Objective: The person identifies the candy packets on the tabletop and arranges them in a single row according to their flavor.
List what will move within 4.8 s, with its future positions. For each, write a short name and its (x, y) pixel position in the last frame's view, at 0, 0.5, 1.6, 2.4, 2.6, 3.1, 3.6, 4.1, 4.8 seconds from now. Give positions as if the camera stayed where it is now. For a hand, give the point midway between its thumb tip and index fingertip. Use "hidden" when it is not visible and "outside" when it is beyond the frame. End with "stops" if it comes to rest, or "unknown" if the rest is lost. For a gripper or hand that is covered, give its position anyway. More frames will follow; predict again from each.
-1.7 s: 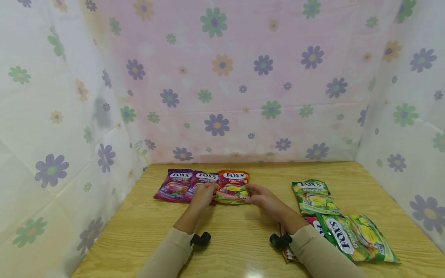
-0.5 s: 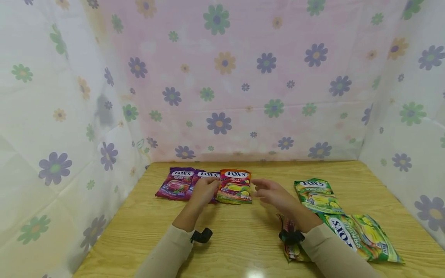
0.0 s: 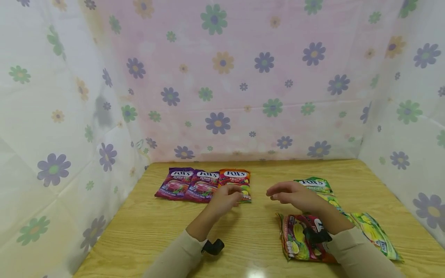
orange Fox's Fruits candy packet: (306, 239) (306, 239) (292, 236) (270, 220) (269, 212) (269, 193) (267, 184) (268, 179) (268, 177)
left hand: (239, 191) (275, 208) (272, 223) (253, 209) (253, 204) (250, 189) (248, 181) (248, 179) (248, 183)
right hand: (266, 193) (286, 189) (288, 192) (286, 197) (285, 197) (276, 197) (274, 189) (278, 180) (279, 180)

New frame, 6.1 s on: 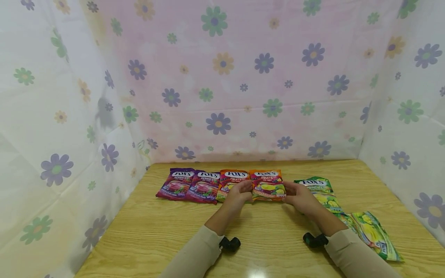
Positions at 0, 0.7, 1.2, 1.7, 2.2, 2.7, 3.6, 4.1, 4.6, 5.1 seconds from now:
green Fox's candy packet: (321, 194) (321, 194) (321, 194) (321, 194) (321, 194) (321, 194) (321, 195) (319, 190) (310, 184) (301, 184)
left hand: (248, 188) (247, 188) (247, 187) (258, 186) (281, 185) (293, 185) (297, 182) (296, 179) (286, 174) (277, 175)
right hand: (276, 189) (274, 188) (275, 188) (284, 181) (305, 172) (323, 177) (327, 185) (327, 179) (317, 175) (307, 175)

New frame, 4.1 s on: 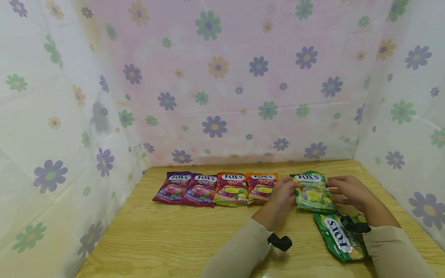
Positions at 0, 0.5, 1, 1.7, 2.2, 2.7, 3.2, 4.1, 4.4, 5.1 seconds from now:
green Fox's candy packet: (313, 192) (304, 186) (296, 186) stops
green Fox's candy packet: (348, 239) (348, 239) (348, 239) (348, 239) (348, 239) (348, 239) (348, 239) (359, 240) (358, 237) (355, 233)
left hand: (292, 180) (282, 175) (273, 176) (272, 179) (274, 179) (285, 181) (308, 200) (319, 232) (316, 233) (321, 231)
right hand: (323, 179) (313, 176) (303, 177) (301, 180) (303, 182) (312, 180) (335, 196) (340, 217) (346, 217) (346, 219)

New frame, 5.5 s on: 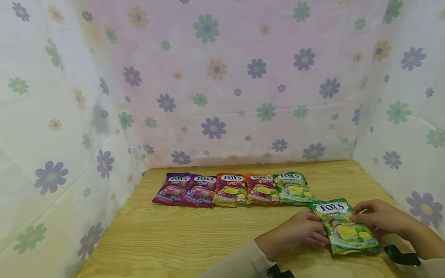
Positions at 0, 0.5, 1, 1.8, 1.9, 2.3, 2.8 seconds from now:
green Fox's candy packet: (345, 227) (342, 214) (338, 194) (328, 179) (327, 180) (326, 183) (325, 186)
left hand: (320, 225) (318, 213) (316, 198) (312, 188) (310, 188) stops
right hand: (346, 215) (346, 201) (344, 182) (336, 176) (335, 177) (334, 181) (336, 184)

